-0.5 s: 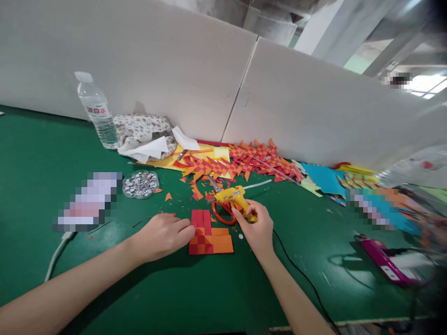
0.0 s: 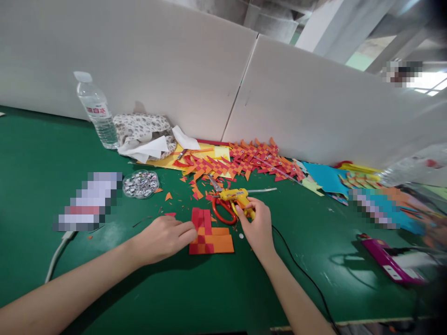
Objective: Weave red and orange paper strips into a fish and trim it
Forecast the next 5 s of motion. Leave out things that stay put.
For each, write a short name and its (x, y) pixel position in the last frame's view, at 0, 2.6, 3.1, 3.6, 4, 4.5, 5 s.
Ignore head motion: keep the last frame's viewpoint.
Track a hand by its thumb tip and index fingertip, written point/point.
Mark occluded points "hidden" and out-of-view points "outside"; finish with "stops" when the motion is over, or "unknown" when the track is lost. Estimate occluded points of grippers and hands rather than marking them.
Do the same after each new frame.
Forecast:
red and orange woven paper piece: (207, 236) (199, 234) (200, 235) (213, 238) (213, 238) (213, 238) (201, 228)
right hand: (239, 208)/(247, 209) (198, 234)/(192, 229) (198, 236)/(190, 227) (231, 215)/(227, 214) (239, 212)/(236, 211) (241, 212)/(238, 211) (199, 249)/(190, 240)

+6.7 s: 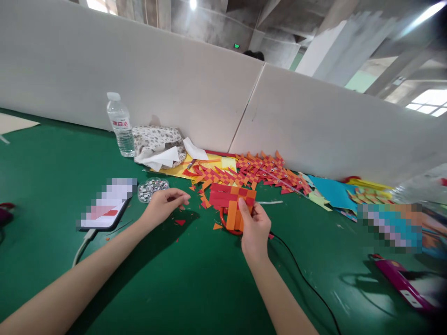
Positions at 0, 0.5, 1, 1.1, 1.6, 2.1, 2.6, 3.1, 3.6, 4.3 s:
red and orange woven paper piece: (234, 203) (204, 222) (206, 225) (206, 223) (218, 215) (216, 220) (212, 221) (203, 224) (204, 220) (208, 218)
left hand: (190, 196)/(189, 200) (202, 224)/(202, 207) (202, 223)/(200, 207) (201, 224)/(200, 208) (187, 196)/(188, 193) (186, 194)/(181, 183) (210, 233)/(205, 210) (199, 211)/(197, 202) (198, 216)/(201, 215) (197, 206)/(196, 212)
right hand: (242, 202)/(240, 201) (212, 215)/(213, 216) (212, 218)/(212, 210) (214, 216)/(213, 209) (223, 211)/(223, 204) (221, 216)/(221, 211) (214, 217)/(214, 214) (209, 221)/(210, 211) (212, 217)/(212, 208) (212, 217)/(216, 202)

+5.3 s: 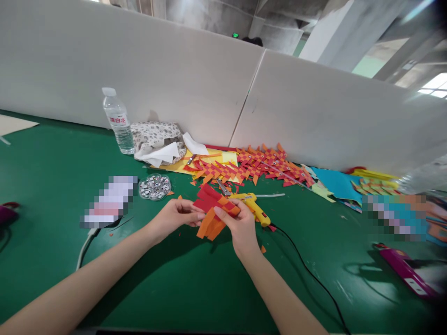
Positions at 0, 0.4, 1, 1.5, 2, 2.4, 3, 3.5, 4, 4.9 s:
red and orange woven paper piece: (214, 210) (212, 214) (210, 214) (206, 215) (202, 219) (202, 220) (201, 220) (200, 220) (201, 216) (210, 234)
left hand: (205, 217)/(205, 216) (191, 191)/(198, 195) (208, 221)/(203, 222) (207, 217)/(208, 217) (204, 210)/(204, 208) (203, 210)/(202, 206) (203, 209)/(202, 206) (203, 209)/(202, 207) (202, 206)/(200, 202) (193, 245)/(209, 244)
right hand: (217, 208)/(226, 203) (216, 212)/(223, 206) (216, 207)/(220, 202) (210, 213)/(216, 204) (212, 212)/(215, 205) (232, 200)/(236, 197) (220, 206)/(232, 197) (216, 209)/(227, 198) (230, 200)/(237, 199) (232, 203)/(241, 186)

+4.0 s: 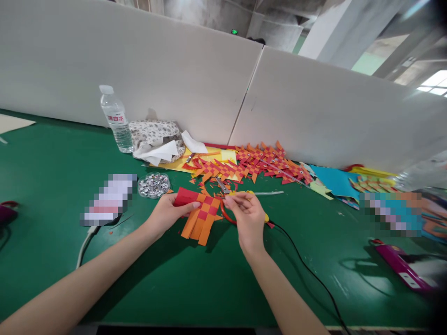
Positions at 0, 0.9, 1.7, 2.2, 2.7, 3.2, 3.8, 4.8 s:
red and orange woven paper piece: (200, 213) (209, 230) (212, 239) (203, 222) (209, 206) (214, 203) (290, 182) (200, 226)
left hand: (201, 203)/(199, 200) (192, 242)/(208, 240) (196, 257)/(220, 265) (188, 236)/(209, 236) (187, 196)/(190, 203) (190, 191)/(187, 199) (167, 191)/(177, 183) (198, 204)/(202, 207)
right hand: (229, 197)/(236, 196) (230, 200)/(240, 183) (214, 206)/(219, 196) (211, 216)/(211, 197) (218, 206)/(224, 190) (221, 204)/(229, 189) (284, 187)/(299, 191) (205, 217)/(214, 191)

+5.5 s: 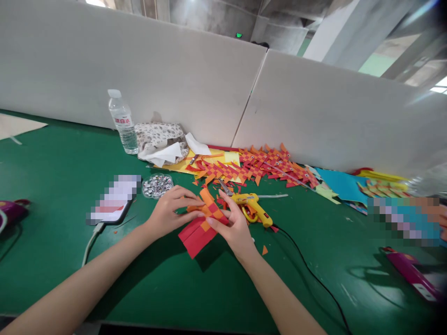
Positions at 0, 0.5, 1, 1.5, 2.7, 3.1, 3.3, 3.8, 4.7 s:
red and orange woven paper piece: (204, 222) (203, 222) (207, 216) (247, 192) (224, 199) (208, 205) (208, 204) (227, 195) (207, 217)
left hand: (201, 214)/(204, 205) (200, 208)/(199, 209) (169, 174)/(170, 186) (158, 171)/(152, 173) (195, 195)/(195, 188) (205, 214)/(202, 199) (205, 219)/(202, 198) (197, 208)/(195, 193) (200, 205)/(201, 202)
right hand: (209, 218)/(220, 192) (209, 218)/(219, 193) (216, 213)/(226, 189) (252, 197)/(269, 190) (231, 204)/(250, 187) (208, 217)/(224, 191) (210, 217)/(229, 188) (231, 205)/(240, 191) (230, 204)/(222, 195)

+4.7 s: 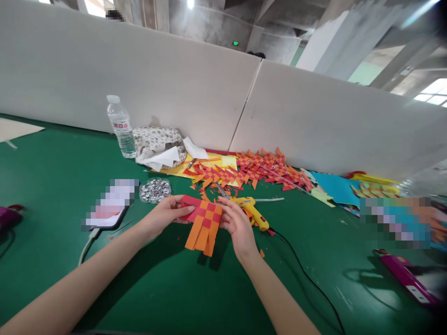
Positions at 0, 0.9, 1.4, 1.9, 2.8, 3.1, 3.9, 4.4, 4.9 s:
red and orange woven paper piece: (204, 221) (202, 230) (202, 231) (202, 231) (210, 226) (200, 235) (200, 232) (209, 219) (210, 216)
left hand: (197, 209)/(198, 206) (199, 215)/(199, 213) (199, 215)/(198, 213) (200, 216)/(199, 212) (191, 200)/(192, 193) (202, 231)/(204, 214) (201, 220)/(202, 211) (204, 219)/(202, 205) (202, 214)/(201, 204)

